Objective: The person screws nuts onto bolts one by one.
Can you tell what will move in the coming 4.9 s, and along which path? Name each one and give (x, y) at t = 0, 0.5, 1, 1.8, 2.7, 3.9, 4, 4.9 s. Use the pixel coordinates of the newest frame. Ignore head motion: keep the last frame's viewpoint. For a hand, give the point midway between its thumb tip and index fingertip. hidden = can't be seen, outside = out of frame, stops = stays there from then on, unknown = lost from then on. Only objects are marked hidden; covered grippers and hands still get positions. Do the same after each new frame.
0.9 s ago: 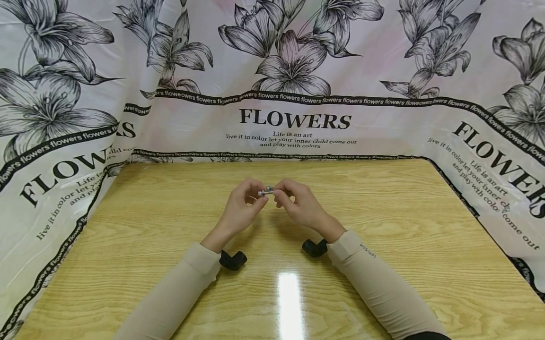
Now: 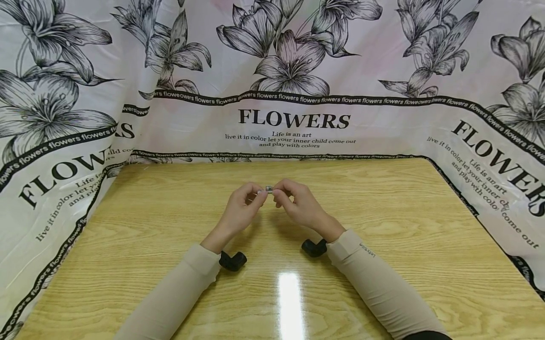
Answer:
silver bolt: (269, 192) (269, 191) (270, 191) (269, 192) (271, 195) (277, 198) (277, 199) (278, 206)
small silver nut: (261, 192) (262, 191) (263, 191) (262, 192) (263, 195) (270, 198) (270, 198) (270, 206)
left hand: (270, 195) (269, 192) (268, 192) (268, 193) (269, 195) (274, 199) (274, 199) (274, 207)
right hand: (277, 194) (278, 193) (279, 193) (279, 194) (279, 196) (284, 198) (284, 199) (285, 206)

